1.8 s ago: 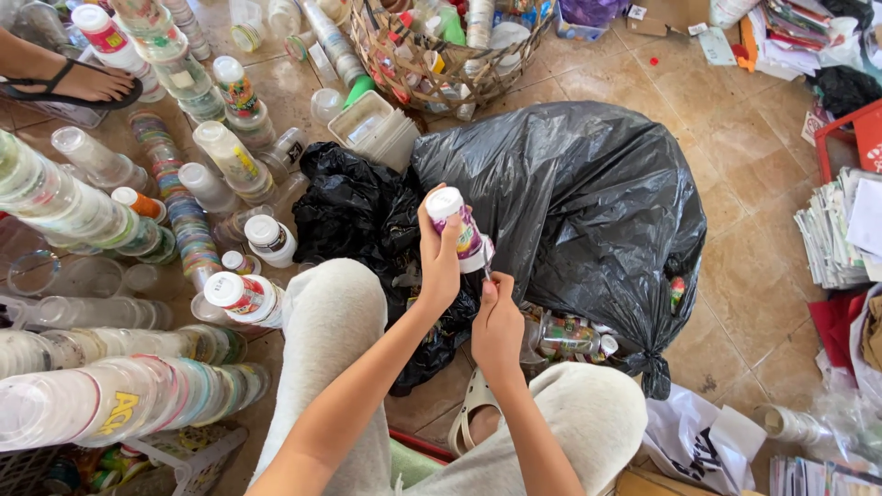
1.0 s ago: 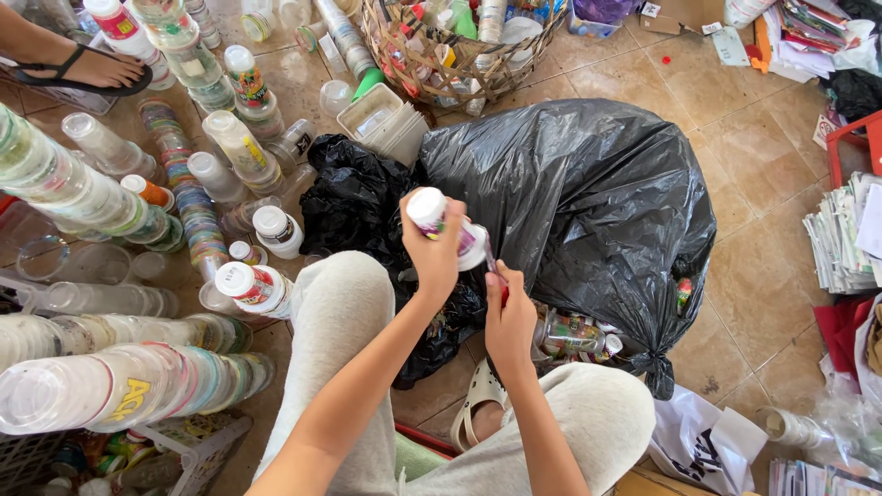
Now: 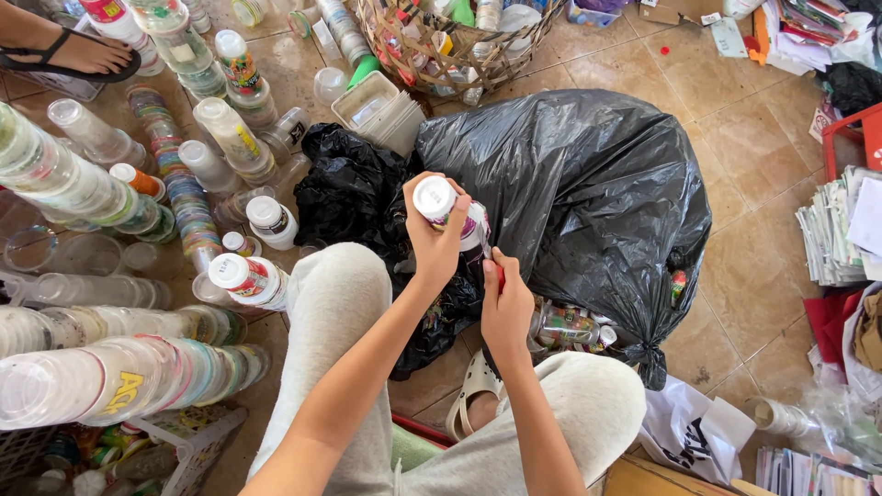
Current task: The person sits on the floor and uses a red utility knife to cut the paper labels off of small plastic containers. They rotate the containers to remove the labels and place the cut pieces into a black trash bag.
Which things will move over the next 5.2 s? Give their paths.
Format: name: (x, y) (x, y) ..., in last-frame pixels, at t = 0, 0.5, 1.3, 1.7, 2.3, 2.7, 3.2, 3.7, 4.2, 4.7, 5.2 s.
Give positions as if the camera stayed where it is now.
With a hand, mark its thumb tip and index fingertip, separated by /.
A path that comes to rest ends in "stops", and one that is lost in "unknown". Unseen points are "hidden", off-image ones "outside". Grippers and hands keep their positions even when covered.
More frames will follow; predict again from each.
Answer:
white plastic cup with purple print: (449, 212) (429, 213) (441, 217) (452, 220) (458, 220) (463, 226) (461, 209) (449, 207) (445, 207) (451, 217) (444, 205)
red utility knife: (496, 274) (481, 261) (492, 266) (506, 269) (509, 275) (509, 274) (500, 270) (494, 264) (488, 267) (497, 265) (485, 262)
left hand: (467, 195)/(441, 175) (438, 191)/(411, 181) (463, 196)/(430, 182) (467, 196)/(445, 186) (469, 196)/(453, 188) (481, 210)/(460, 192) (479, 195)/(467, 166) (457, 186)/(450, 166) (471, 191)/(453, 157) (463, 192)/(445, 176) (418, 168)/(427, 160)
right hand: (488, 263)/(489, 256) (470, 252)/(474, 244) (482, 259)/(486, 252) (495, 259)/(498, 254) (505, 264)/(502, 256) (510, 263)/(501, 256) (503, 262)/(497, 254) (495, 259)/(488, 254) (487, 260)/(482, 250) (494, 254)/(489, 246) (469, 252)/(481, 251)

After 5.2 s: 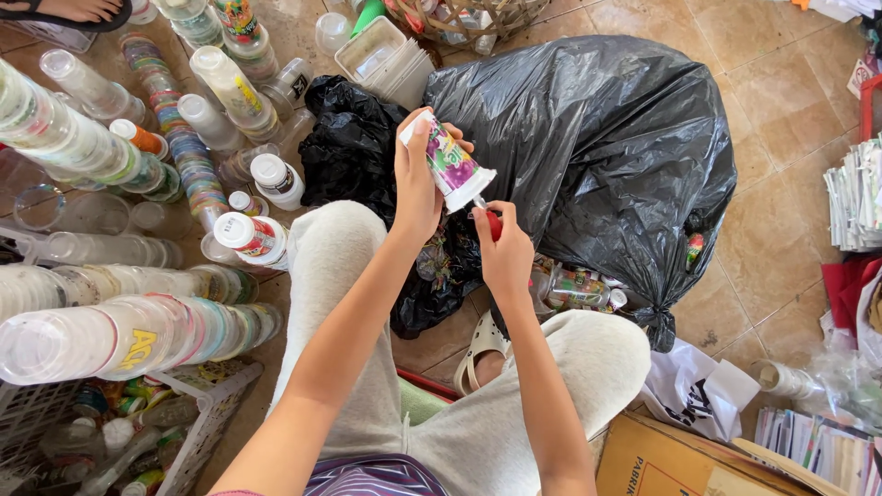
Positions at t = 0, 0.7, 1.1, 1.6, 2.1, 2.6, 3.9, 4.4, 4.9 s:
white plastic cup with purple print: (449, 161) (446, 169) (441, 168) (450, 171) (490, 184) (449, 166) (440, 163) (412, 149) (421, 157)
red utility knife: (492, 223) (503, 215) (504, 212) (531, 219) (561, 231) (496, 236) (514, 223) (528, 259) (532, 257)
left hand: (420, 119)/(431, 111) (407, 128)/(431, 131) (402, 125)/(425, 130) (436, 134)/(455, 140) (484, 160)/(490, 140) (453, 147)/(449, 136) (441, 138)/(451, 143) (407, 122)/(422, 129) (418, 128)/(432, 134)
right hand: (476, 212)/(488, 212) (487, 193)/(496, 218) (473, 211)/(502, 208) (512, 191)/(517, 184) (529, 200)/(554, 192) (478, 231)/(494, 239) (499, 214)/(506, 223) (564, 220)/(511, 251) (567, 215)/(533, 223)

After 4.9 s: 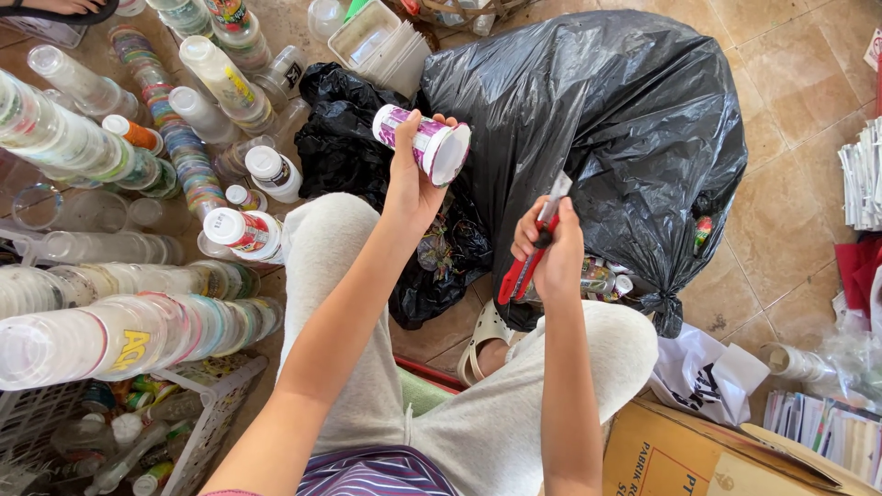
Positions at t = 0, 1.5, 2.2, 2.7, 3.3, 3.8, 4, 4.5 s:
white plastic cup with purple print: (420, 142) (447, 154) (450, 153) (443, 149) (438, 167) (445, 174) (435, 172) (460, 178)
red utility knife: (537, 241) (502, 224) (514, 223) (531, 258) (531, 281) (563, 264) (549, 269) (557, 239)
left hand: (416, 111)/(432, 118) (442, 126)/(454, 131) (450, 124)/(464, 128) (438, 125)/(450, 129) (412, 148)/(501, 109) (420, 160)/(517, 110) (416, 152)/(505, 104) (435, 154)/(498, 129)
right hand: (573, 198)/(537, 206) (500, 217)/(492, 196) (506, 212)/(526, 177) (599, 212)/(516, 180) (568, 241)/(554, 198) (568, 246)/(596, 180) (570, 242)/(605, 179) (588, 201)/(599, 166)

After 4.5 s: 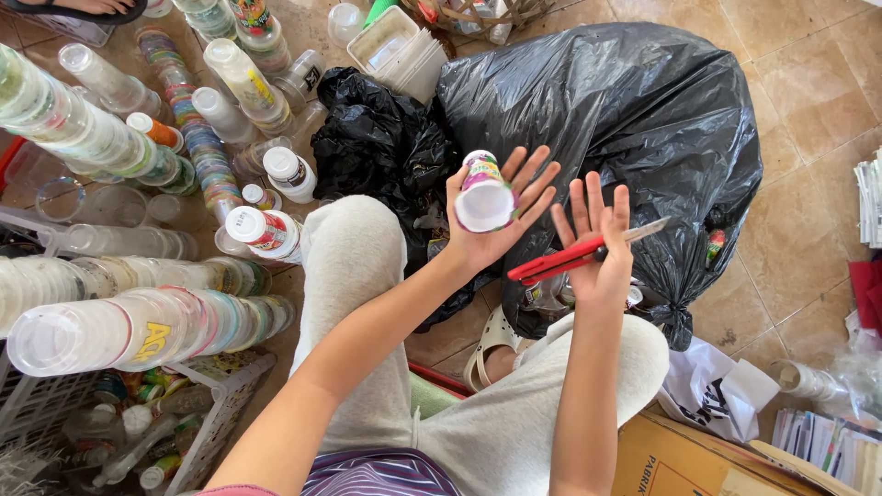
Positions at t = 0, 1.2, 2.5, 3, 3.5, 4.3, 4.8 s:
white plastic cup with purple print: (482, 190) (488, 173) (488, 180) (488, 183) (484, 178) (494, 189) (488, 180)
red utility knife: (576, 254) (538, 232) (540, 241) (526, 245) (522, 251) (508, 291) (536, 279)
left hand: (459, 166)/(522, 144) (502, 160)/(494, 144) (501, 166)/(494, 153) (502, 173)/(494, 151) (496, 168)/(486, 145) (519, 193)/(498, 149) (504, 175)/(488, 143)
right hand: (609, 217)/(621, 184) (536, 221)/(534, 223) (516, 217)/(534, 239) (521, 222)/(518, 258) (520, 221)/(508, 257) (506, 238)/(497, 272) (555, 224)/(530, 261)

